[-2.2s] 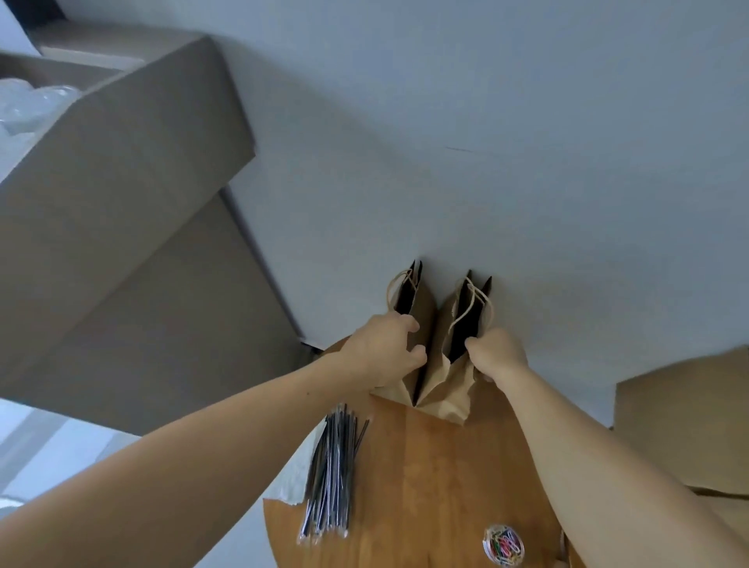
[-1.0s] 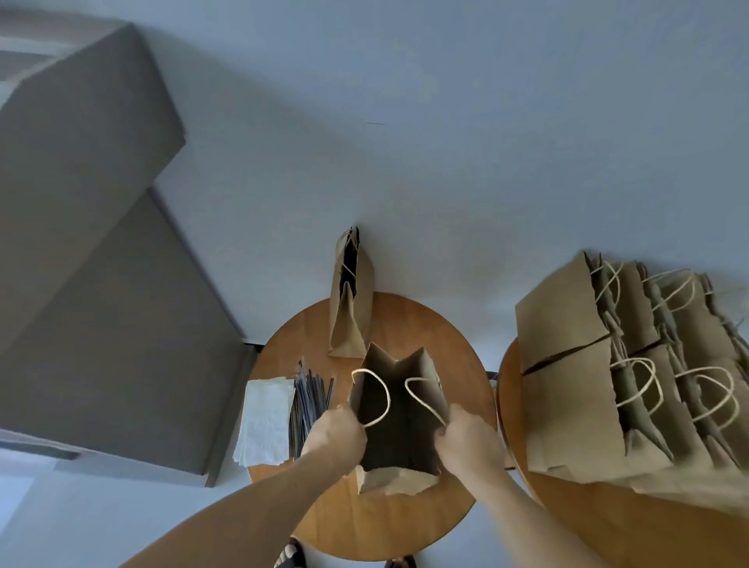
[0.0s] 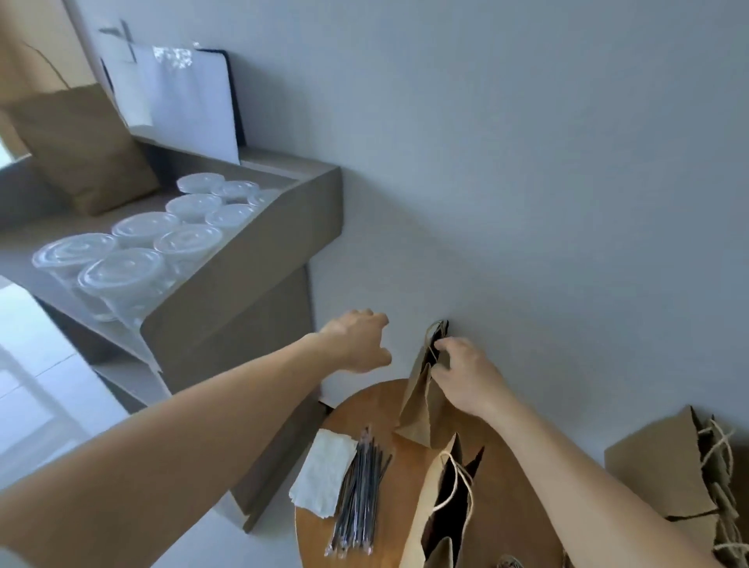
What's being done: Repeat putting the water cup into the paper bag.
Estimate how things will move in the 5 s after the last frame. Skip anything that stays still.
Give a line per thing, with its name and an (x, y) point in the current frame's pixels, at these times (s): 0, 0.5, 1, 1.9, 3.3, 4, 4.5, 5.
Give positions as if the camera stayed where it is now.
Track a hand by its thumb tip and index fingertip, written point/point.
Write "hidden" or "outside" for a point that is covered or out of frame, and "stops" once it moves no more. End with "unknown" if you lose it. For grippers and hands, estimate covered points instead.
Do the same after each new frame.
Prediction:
brown paper bag: (442, 509) (442, 509) (442, 509) (442, 509) (442, 509) (461, 513) (448, 512) (451, 511)
clear lidded water cup: (200, 187) (200, 187) (187, 190) (191, 152) (473, 407) (484, 477) (435, 514) (437, 515)
left hand: (388, 349)/(384, 316) (202, 204)/(202, 176) (131, 192)/(132, 172) (131, 159)/(133, 146) (424, 482)/(431, 452) (419, 485)/(417, 503) (405, 496)/(404, 508) (405, 496)/(403, 505)
right hand: (434, 361)/(434, 343) (244, 206)/(249, 198) (170, 186)/(193, 172) (166, 141)/(187, 112) (463, 405)/(486, 369) (472, 504)/(474, 439) (436, 537)/(439, 486) (431, 534)/(435, 498)

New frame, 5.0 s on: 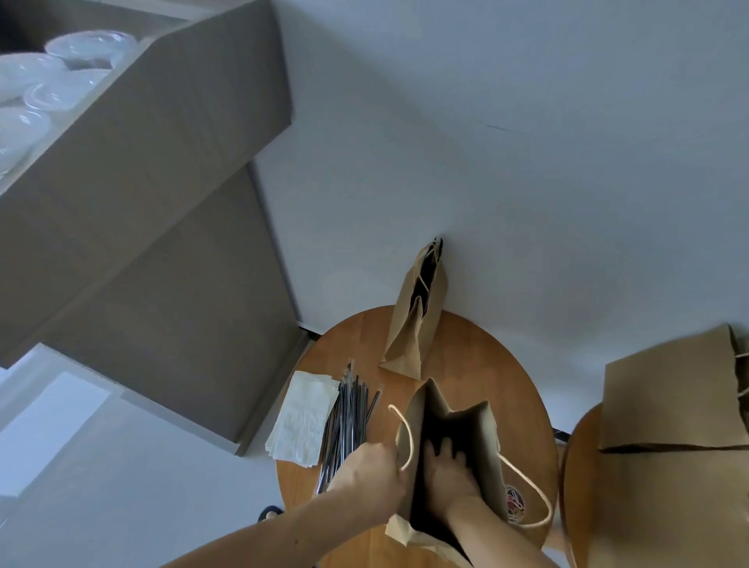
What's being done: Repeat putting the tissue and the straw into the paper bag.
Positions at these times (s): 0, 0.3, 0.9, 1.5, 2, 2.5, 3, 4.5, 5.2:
brown paper bag: (447, 471) (436, 475) (436, 459) stops
white tissue: hidden hidden hidden (304, 415) (307, 405) (303, 409) (306, 410) (407, 320) (515, 327)
wrapped black straw: hidden hidden hidden hidden hidden hidden (356, 436) (400, 325) (506, 334)
left hand: (393, 464)/(391, 471) (406, 469)/(404, 484) (299, 381)/(307, 369) (276, 388)/(282, 386) (290, 387)/(285, 396) (296, 394)/(298, 399) (298, 400)/(302, 403) (407, 298)/(418, 301) (477, 323)/(480, 305)
right hand: (423, 485)/(427, 443) (441, 436)/(435, 408) (333, 394)/(338, 409) (319, 427)/(324, 430) (309, 406)/(306, 404) (360, 435)/(373, 429) (357, 435)/(355, 439) (397, 315)/(405, 305) (504, 322)/(510, 324)

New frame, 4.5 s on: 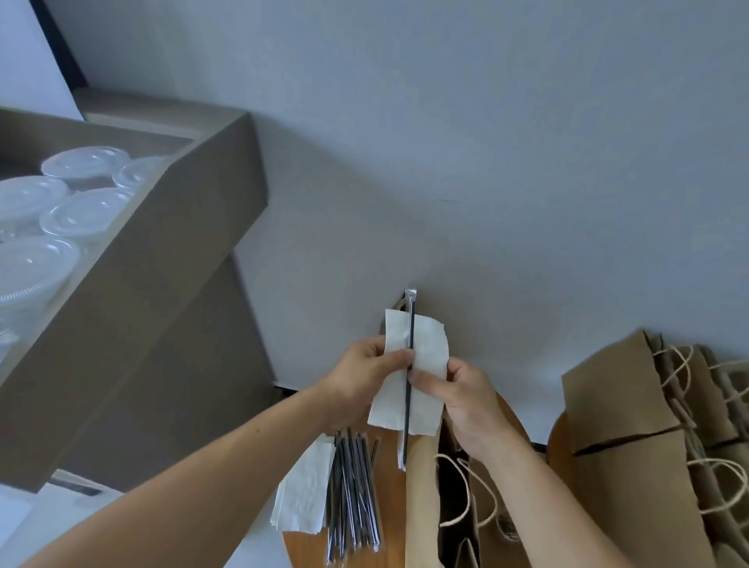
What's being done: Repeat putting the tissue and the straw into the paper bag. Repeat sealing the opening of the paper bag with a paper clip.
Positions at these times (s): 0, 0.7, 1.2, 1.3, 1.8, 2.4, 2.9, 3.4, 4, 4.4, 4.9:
brown paper bag: (442, 504) (442, 504) (442, 515) (456, 526) (464, 512) (454, 503) (447, 507) (450, 513) (452, 509) (448, 490) (464, 478)
white tissue: (410, 372) (497, 365) (454, 394) (451, 416) (452, 448) (439, 474) hidden hidden hidden hidden hidden
wrapped black straw: (407, 379) (492, 372) (451, 408) (450, 422) (448, 454) hidden hidden hidden hidden hidden hidden
left hand: (409, 355)/(416, 355) (468, 367)/(465, 350) (443, 516)/(425, 529) (431, 518)/(428, 537) (438, 521)/(443, 541) (420, 510)/(416, 531) (417, 502)/(413, 518) (452, 539)/(442, 488) (443, 490)/(447, 493) (436, 467)/(447, 481) (454, 446)/(463, 452)
right hand: (407, 372)/(407, 361) (489, 363)/(493, 364) (449, 410)/(457, 421) (452, 430)/(460, 435) (465, 479)/(464, 463) (434, 497)/(429, 504) (436, 480)/(439, 469) (484, 471)/(486, 494) (492, 487)/(486, 441) (487, 457)/(491, 455) (501, 438)/(504, 436)

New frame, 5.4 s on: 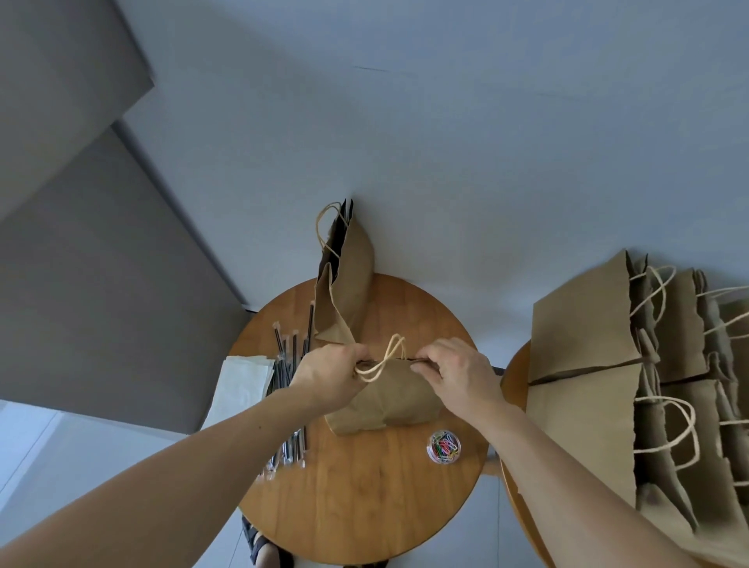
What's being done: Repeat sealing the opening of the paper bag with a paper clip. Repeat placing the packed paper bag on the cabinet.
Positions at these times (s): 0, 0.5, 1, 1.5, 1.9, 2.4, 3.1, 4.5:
brown paper bag: (386, 394) (396, 388) (397, 388) (384, 389) (375, 391) (378, 393) (380, 398) (344, 371)
small paper clip: hidden hidden hidden (402, 382) (382, 346) (383, 349) hidden (335, 319)
left hand: (369, 368)/(373, 371) (374, 370)/(380, 364) (378, 367)/(383, 367) (376, 359)/(372, 372) (367, 361)/(377, 355) (370, 360)/(379, 358) (373, 359)/(379, 360) (260, 357)/(269, 357)
right hand: (414, 362)/(417, 359) (448, 444)/(447, 452) (441, 435)/(439, 442) (402, 386)/(401, 370) (383, 349)/(380, 344) (380, 352)/(379, 345) (378, 362)/(382, 355) (412, 317)/(412, 324)

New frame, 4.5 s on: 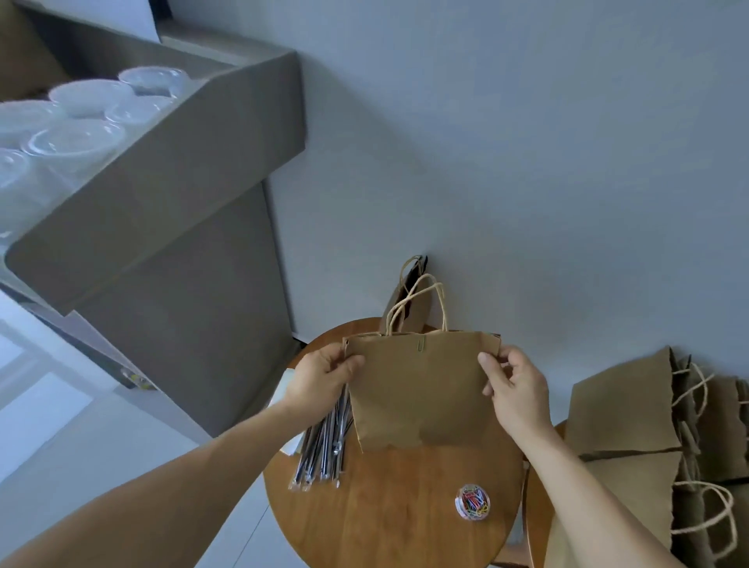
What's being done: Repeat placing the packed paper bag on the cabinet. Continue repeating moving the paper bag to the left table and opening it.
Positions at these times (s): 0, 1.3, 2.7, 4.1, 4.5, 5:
brown paper bag: (421, 386) outside outside outside stops
small paper clip: (421, 343) hidden outside hidden hidden hidden
right hand: (483, 355)/(481, 361) outside outside (96, 62)/(137, 45) (344, 197)/(360, 213) (404, 292)/(411, 306)

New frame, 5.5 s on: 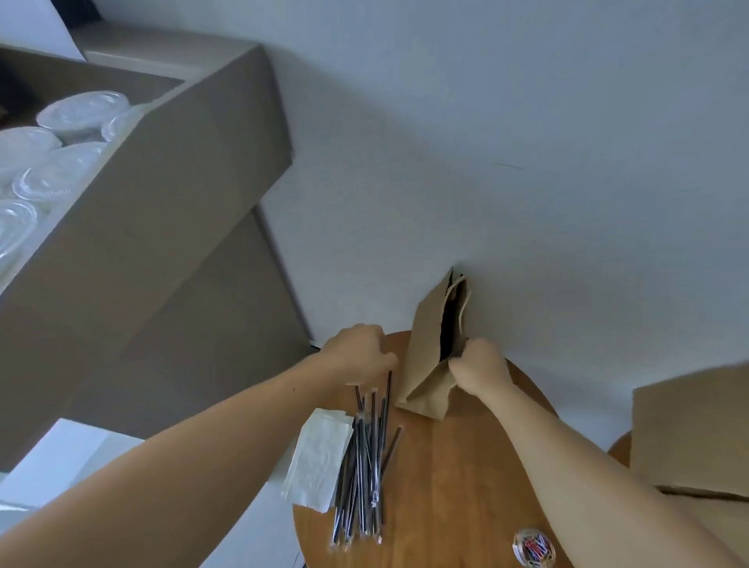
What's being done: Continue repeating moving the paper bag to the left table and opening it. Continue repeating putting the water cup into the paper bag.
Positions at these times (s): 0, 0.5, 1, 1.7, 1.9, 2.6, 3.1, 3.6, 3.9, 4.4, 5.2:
brown paper bag: (433, 348) (459, 478) (465, 521) (489, 537) (483, 546) outside stops
clear lidded water cup: outside outside outside outside outside outside outside outside outside outside (536, 433)
left hand: (392, 354)/(379, 346) (462, 486)/(437, 450) (465, 521)/(453, 517) (448, 519)/(426, 508) (468, 541)/(426, 476) (286, 278)/(270, 204) outside outside outside outside (454, 456)/(449, 403)
right hand: (463, 366)/(462, 375) (487, 511)/(482, 524) (482, 531)/(500, 519) (515, 542)/(537, 528) (499, 565)/(531, 499) (368, 282)/(382, 227) outside outside outside outside (519, 462)/(536, 354)

